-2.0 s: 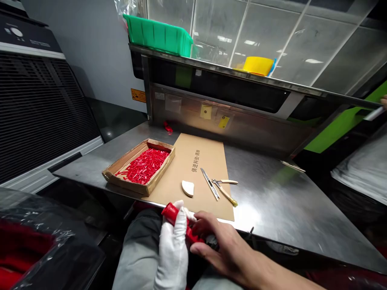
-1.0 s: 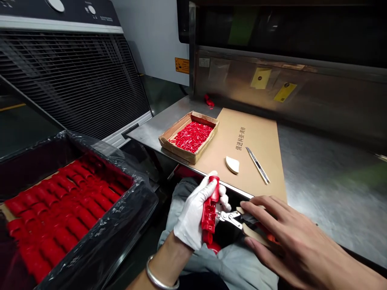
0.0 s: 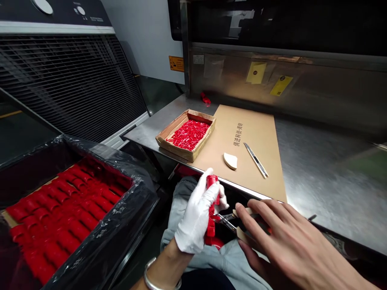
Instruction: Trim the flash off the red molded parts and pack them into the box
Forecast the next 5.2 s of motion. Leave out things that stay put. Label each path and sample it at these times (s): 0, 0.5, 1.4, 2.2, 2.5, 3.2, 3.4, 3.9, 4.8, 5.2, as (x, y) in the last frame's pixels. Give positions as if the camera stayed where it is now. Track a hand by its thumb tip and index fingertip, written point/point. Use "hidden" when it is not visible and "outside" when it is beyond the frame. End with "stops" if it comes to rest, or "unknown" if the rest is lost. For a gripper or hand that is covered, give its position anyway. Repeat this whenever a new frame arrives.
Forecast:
red molded plastic part: (212, 210) (214, 216) (212, 211) (199, 205) (185, 195) (179, 197) (188, 200) (196, 206) (196, 204) (214, 195)
flush cutters with beige handles: (237, 226) (239, 231) (238, 221) (219, 206) (205, 189) (191, 188) (204, 205) (216, 217) (302, 152) (309, 169)
left hand: (218, 182)/(216, 172) (224, 188)/(224, 186) (219, 183)/(216, 184) (207, 179)/(210, 179) (190, 170)/(191, 172) (181, 169)/(188, 164) (190, 170)/(196, 164) (202, 177)/(207, 172) (201, 175)/(211, 179) (221, 192)/(217, 185)
right hand: (246, 232)/(235, 209) (244, 234)/(236, 214) (237, 227)/(237, 221) (228, 211)/(225, 208) (216, 199)/(223, 200) (217, 194)/(213, 185) (219, 216)/(212, 198) (222, 221)/(220, 207) (283, 162)/(286, 162) (259, 161)/(263, 157)

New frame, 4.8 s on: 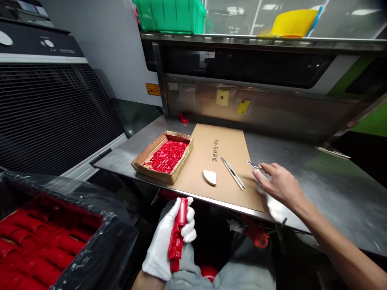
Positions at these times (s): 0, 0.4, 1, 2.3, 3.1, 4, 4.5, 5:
red molded plastic part: (178, 234) (194, 221) (186, 229) (188, 227) (197, 231) (196, 230) (194, 227) (190, 221)
flush cutters with beige handles: (258, 168) (260, 182) stops
slim utility knife: (233, 173) (231, 171) (228, 169) (217, 227) hidden (222, 230) (220, 229) (212, 235)
left hand: (181, 200)/(191, 202) (200, 216)/(197, 208) (194, 230)/(189, 218) (193, 228)/(194, 218) (205, 233)/(200, 220) (205, 235)/(197, 224) (203, 229)/(195, 221) (199, 221)/(190, 217)
right hand: (253, 174)/(256, 173) (235, 175)/(238, 170) (226, 172)/(228, 171) (225, 231)/(217, 220) unknown

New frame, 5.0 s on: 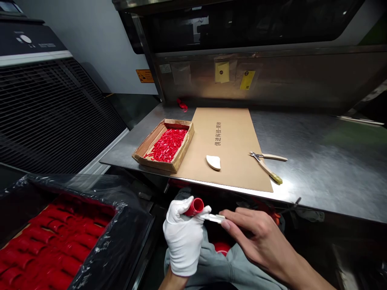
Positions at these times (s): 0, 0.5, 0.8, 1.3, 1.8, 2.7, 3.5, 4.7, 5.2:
red molded plastic part: (195, 207) (198, 213) (210, 237) (205, 218) (205, 227) (198, 211) (201, 218) (208, 228) (205, 226)
slim utility knife: (218, 219) (213, 212) (224, 200) (236, 154) (232, 151) (224, 183) (220, 204) (224, 197) (229, 203)
left hand: (204, 206)/(194, 203) (207, 210)/(205, 207) (216, 221)/(223, 224) (208, 221)/(215, 215) (197, 202)/(202, 200) (198, 215)/(202, 207) (200, 221)/(203, 209) (201, 229)/(210, 216) (195, 231)/(203, 214)
right hand: (228, 223)/(223, 227) (210, 218)/(203, 222) (209, 218)/(214, 219) (232, 159)/(237, 164) (234, 157)/(236, 157) (214, 188)/(216, 194) (209, 226)/(206, 219) (207, 218)/(217, 223) (219, 214)/(220, 219)

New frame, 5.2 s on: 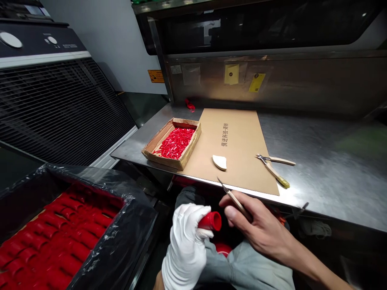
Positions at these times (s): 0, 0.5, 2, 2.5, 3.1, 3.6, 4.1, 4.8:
red molded plastic part: (210, 222) (200, 219) (203, 217) (203, 217) (211, 220) (203, 222) (203, 220) (200, 216)
slim utility knife: (235, 201) (221, 213) (220, 210) (220, 210) (226, 203) (227, 212) (224, 216) (221, 227)
left hand: (200, 226)/(208, 210) (193, 225)/(199, 209) (202, 221)/(203, 212) (201, 221)/(205, 211) (206, 223)/(214, 215) (202, 230)/(210, 223) (201, 225)/(211, 222) (201, 223)/(207, 210)
right hand: (225, 210)/(225, 215) (231, 221)/(224, 203) (230, 218)/(221, 202) (230, 217)/(221, 203) (217, 208)/(222, 220) (238, 215)/(228, 204) (236, 218)/(227, 206) (235, 226)/(227, 220)

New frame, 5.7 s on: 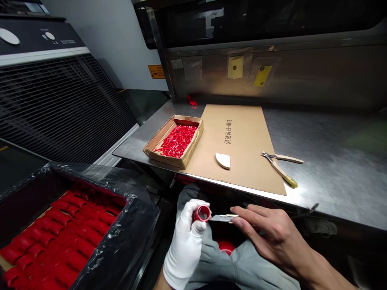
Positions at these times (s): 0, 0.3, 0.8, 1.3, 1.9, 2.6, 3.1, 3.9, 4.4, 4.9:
red molded plastic part: (202, 213) (203, 215) (201, 212) (211, 218) (212, 236) (195, 239) (183, 242) (183, 242) stops
slim utility knife: (227, 218) (228, 210) (225, 216) (227, 207) (235, 184) (238, 162) stops
white wedge-shaped sponge: (223, 160) (223, 160) (223, 160) (223, 160) (223, 160) (221, 161) (190, 224) (181, 264) (187, 257) (198, 239)
left hand: (203, 220)/(207, 207) (207, 218)/(207, 207) (206, 214)/(202, 204) (214, 220)/(219, 213) (209, 210)/(213, 217) unknown
right hand: (239, 220)/(231, 215) (237, 215)/(231, 204) (236, 220)/(228, 214) (213, 216)/(225, 228) (227, 187)/(231, 196) (225, 162)/(227, 153) (200, 247)/(181, 232) (199, 261)/(177, 241) (203, 257)/(184, 239) (206, 245)/(191, 227)

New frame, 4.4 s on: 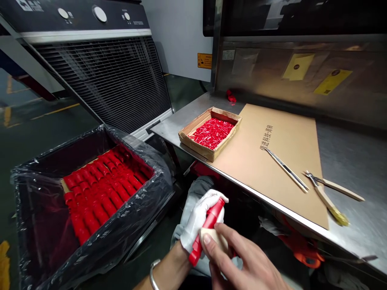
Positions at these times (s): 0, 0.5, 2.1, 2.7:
white wedge-shaped sponge: (212, 241) (224, 230) (223, 231) (221, 233)
right hand: (223, 247)/(211, 224) (227, 238)/(217, 216) (221, 242)/(212, 225) (219, 243)/(210, 226)

